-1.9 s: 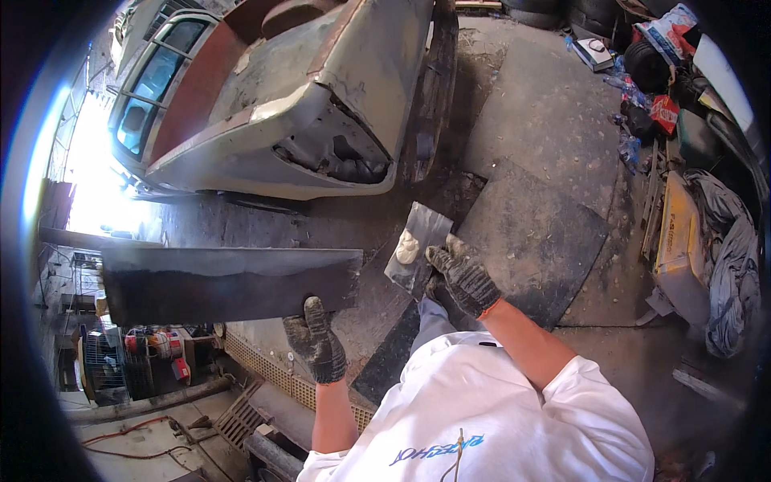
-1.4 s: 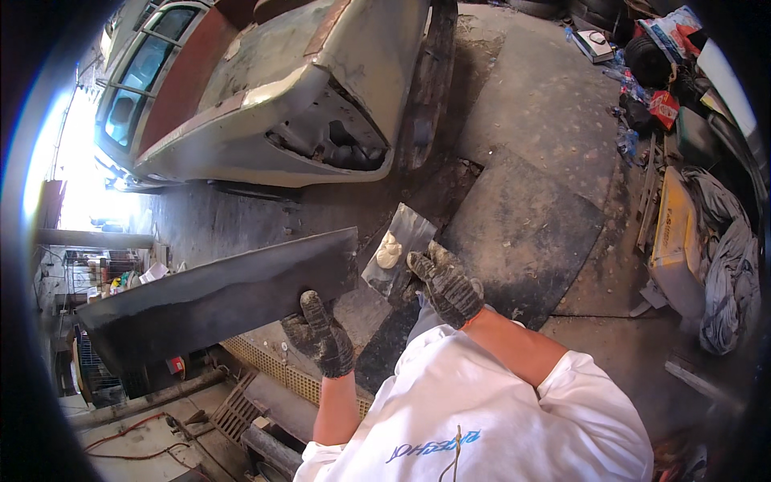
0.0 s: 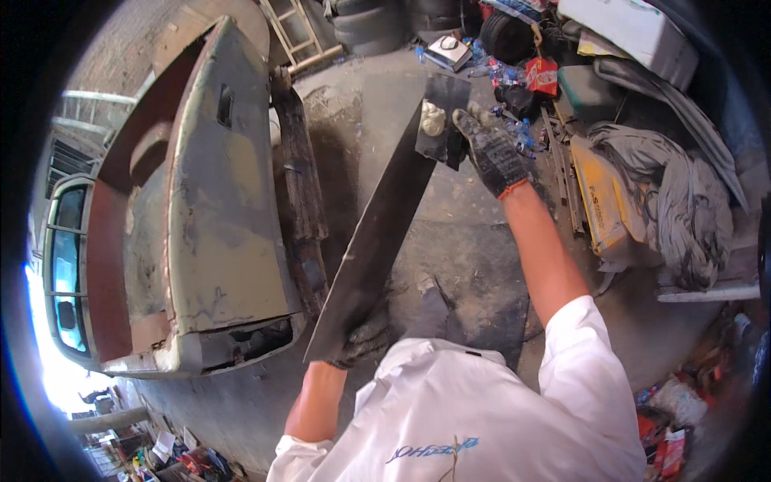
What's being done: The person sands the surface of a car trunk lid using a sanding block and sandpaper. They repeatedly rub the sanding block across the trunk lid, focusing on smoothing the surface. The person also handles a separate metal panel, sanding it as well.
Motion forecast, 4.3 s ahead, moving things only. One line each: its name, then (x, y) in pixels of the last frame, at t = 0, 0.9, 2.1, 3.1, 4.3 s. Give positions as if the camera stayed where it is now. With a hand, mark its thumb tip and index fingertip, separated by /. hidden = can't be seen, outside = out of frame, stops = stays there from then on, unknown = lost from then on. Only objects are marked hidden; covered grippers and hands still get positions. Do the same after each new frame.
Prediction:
long dark metal spreader blade: (379, 229) (342, 155) (365, 203) (346, 181) (349, 175)
small metal putty scraper: (442, 119) (379, 107) (252, 128) (251, 128) (230, 125)
left hand: (362, 287)/(399, 302) (327, 164)/(334, 173) (370, 224)/(369, 230) (362, 198)/(359, 198) (363, 196)/(365, 194)
right hand: (461, 137)/(455, 108) (396, 110)/(383, 102) (266, 126)/(252, 127) (255, 126)/(246, 125) (241, 127)/(234, 121)

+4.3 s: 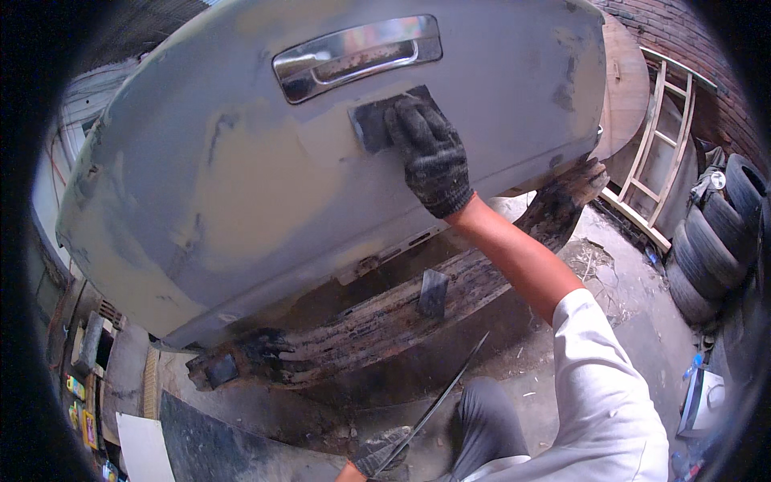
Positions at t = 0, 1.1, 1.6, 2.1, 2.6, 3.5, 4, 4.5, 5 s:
long dark metal spreader blade: (442, 398) (440, 313) (435, 314) (430, 248) (410, 114) (418, 166) (408, 111) (423, 166) (408, 104)
small metal putty scraper: (390, 119) (419, 368) (431, 335) (529, 281) (435, 176) (440, 215) (430, 165) (445, 214) (433, 170)
left hand: (395, 434)/(409, 432) (395, 379)/(414, 367) (393, 378)/(412, 380) (349, 257)/(357, 247) (322, 163)/(356, 126) (371, 231)/(385, 188) (352, 164)/(370, 124) (382, 227)/(395, 188) (343, 160)/(368, 117)
right hand: (410, 147)/(400, 122) (439, 387)/(416, 378) (447, 346)/(450, 340) (536, 227)/(535, 171) (453, 132)/(427, 96) (460, 186)/(435, 146) (452, 136)/(428, 91) (465, 188)/(442, 150) (452, 134)/(426, 89)

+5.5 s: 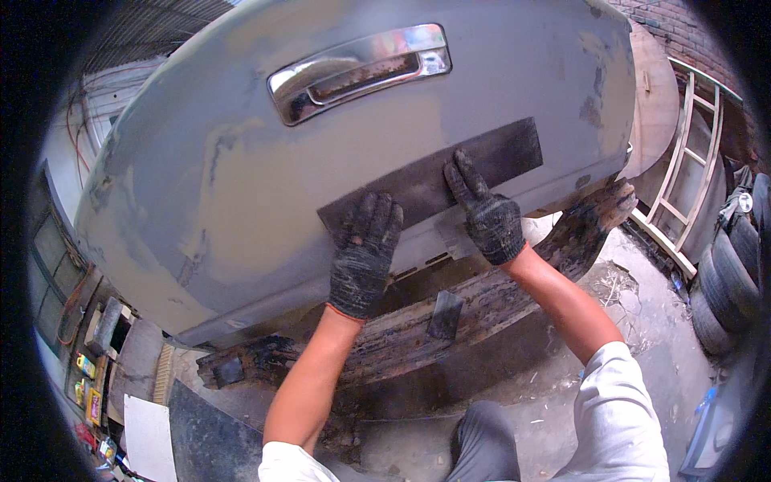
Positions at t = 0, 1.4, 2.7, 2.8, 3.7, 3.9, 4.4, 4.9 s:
long dark metal spreader blade: (429, 183) (452, 206) (448, 215) (454, 220) (431, 173) (412, 126) (433, 182) (407, 125)
small metal putty scraper: (458, 231) hidden (473, 257) (480, 262) (478, 245) (460, 200) (470, 240) (453, 200)
left hand: (378, 248)/(397, 207) (406, 269)/(424, 235) (407, 271)/(422, 240) (414, 273)/(427, 241) (378, 238)/(399, 195) (354, 188)/(376, 147) (391, 244)/(405, 205) (349, 189)/(372, 148)
right hand: (479, 208)/(449, 167) (495, 229)/(464, 195) (491, 232)/(463, 204) (500, 242)/(470, 211) (493, 197)/(456, 157) (477, 157)/(437, 114) (488, 209)/(452, 168) (469, 156)/(430, 113)

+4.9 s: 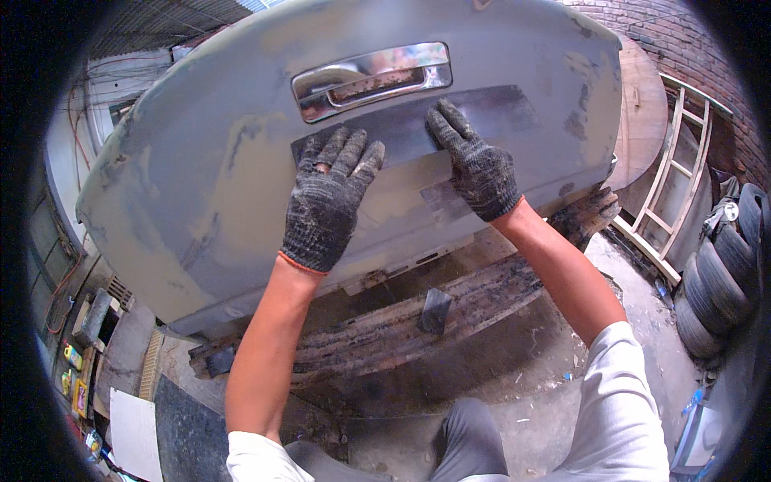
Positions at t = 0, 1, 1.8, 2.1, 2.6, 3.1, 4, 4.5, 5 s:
long dark metal spreader blade: (410, 129) (446, 214) (277, 299) (240, 394) (242, 413) (247, 402) (251, 405) (282, 390) (294, 407)
small metal putty scraper: (447, 199) hidden (571, 368) (533, 379) (330, 147) (365, 229) (375, 380) (342, 376) (399, 371)
left hand: (356, 182)/(378, 147) (409, 265)/(419, 235) (320, 403)/(303, 392) (306, 415)/(277, 398) (297, 424)/(295, 420) (303, 416)/(296, 422) (350, 435)/(343, 426) (379, 455)/(373, 447) (368, 460)/(362, 454)
right hand: (462, 160)/(430, 119) (485, 235)/(458, 204) (587, 337)/(590, 319) (535, 384)/(537, 382) (359, 158)/(314, 137) (374, 248)/(342, 226) (380, 378)/(382, 368) (344, 371)/(347, 357) (406, 368)/(403, 364)

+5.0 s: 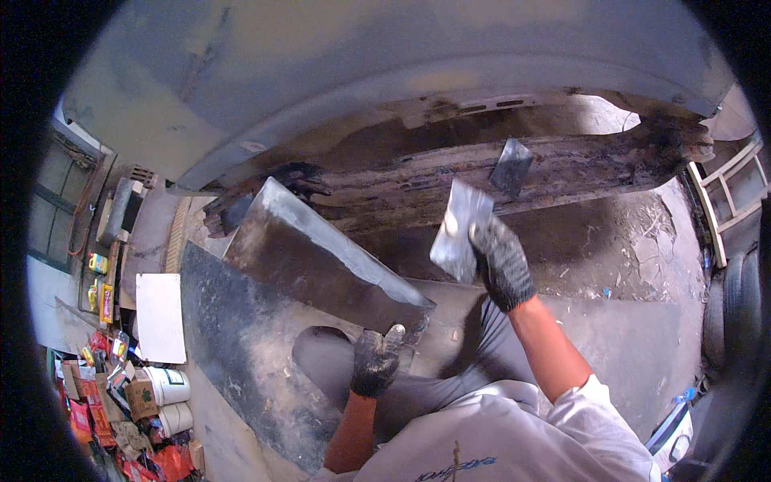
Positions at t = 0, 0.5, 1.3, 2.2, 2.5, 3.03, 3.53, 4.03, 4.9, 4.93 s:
long dark metal spreader blade: (323, 265) (316, 294) (421, 261) (424, 242) (439, 279) hidden hidden hidden hidden hidden
small metal putty scraper: (461, 231) (496, 239) (360, 361) (488, 254) (380, 371) hidden hidden hidden hidden hidden
left hand: (401, 338)/(395, 329) (339, 354)/(338, 342) (397, 325)/(407, 321) (336, 281)/(356, 266) (344, 292)/(358, 294) unknown
right hand: (473, 229)/(468, 224) (508, 243)/(500, 220) (376, 363)/(369, 343) (498, 271)/(510, 251) (416, 417)/(429, 352) unknown

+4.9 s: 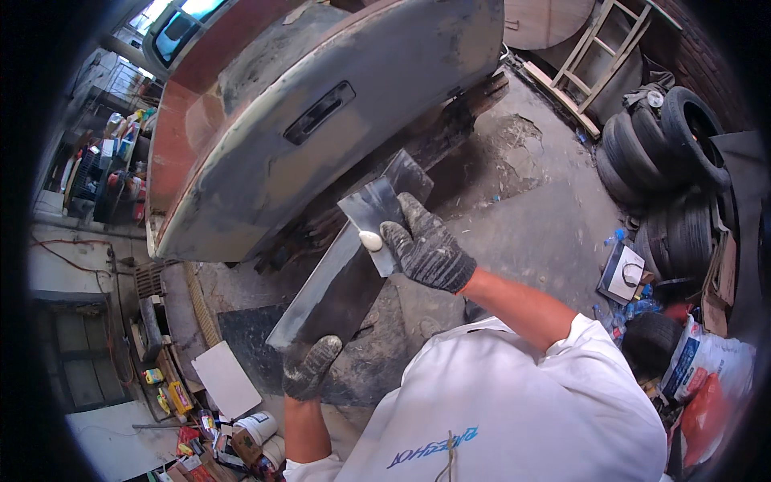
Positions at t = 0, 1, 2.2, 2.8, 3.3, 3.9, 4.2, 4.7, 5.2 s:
long dark metal spreader blade: (345, 272) (386, 194) (365, 208) (367, 204) (376, 200) (378, 200) (374, 196) (378, 203) (379, 188)
small metal putty scraper: (377, 227) (401, 142) (469, 74) (445, 85) (438, 77) (443, 71) (420, 80) (460, 71) (463, 55)
left hand: (334, 346)/(319, 308) (375, 241)/(361, 210) (346, 229)/(344, 216) (345, 220)/(343, 208) (355, 214)/(352, 203) (354, 215)/(353, 203) (355, 205)/(353, 197) (352, 216)/(349, 207) (357, 199)/(358, 195)
right hand: (388, 232)/(398, 200) (407, 156)/(409, 139) (465, 80)/(474, 75) (451, 93)/(452, 81) (441, 91)/(443, 82) (436, 82)/(450, 71) (418, 98)/(431, 80) (456, 77)/(457, 78) (470, 71)/(476, 65)

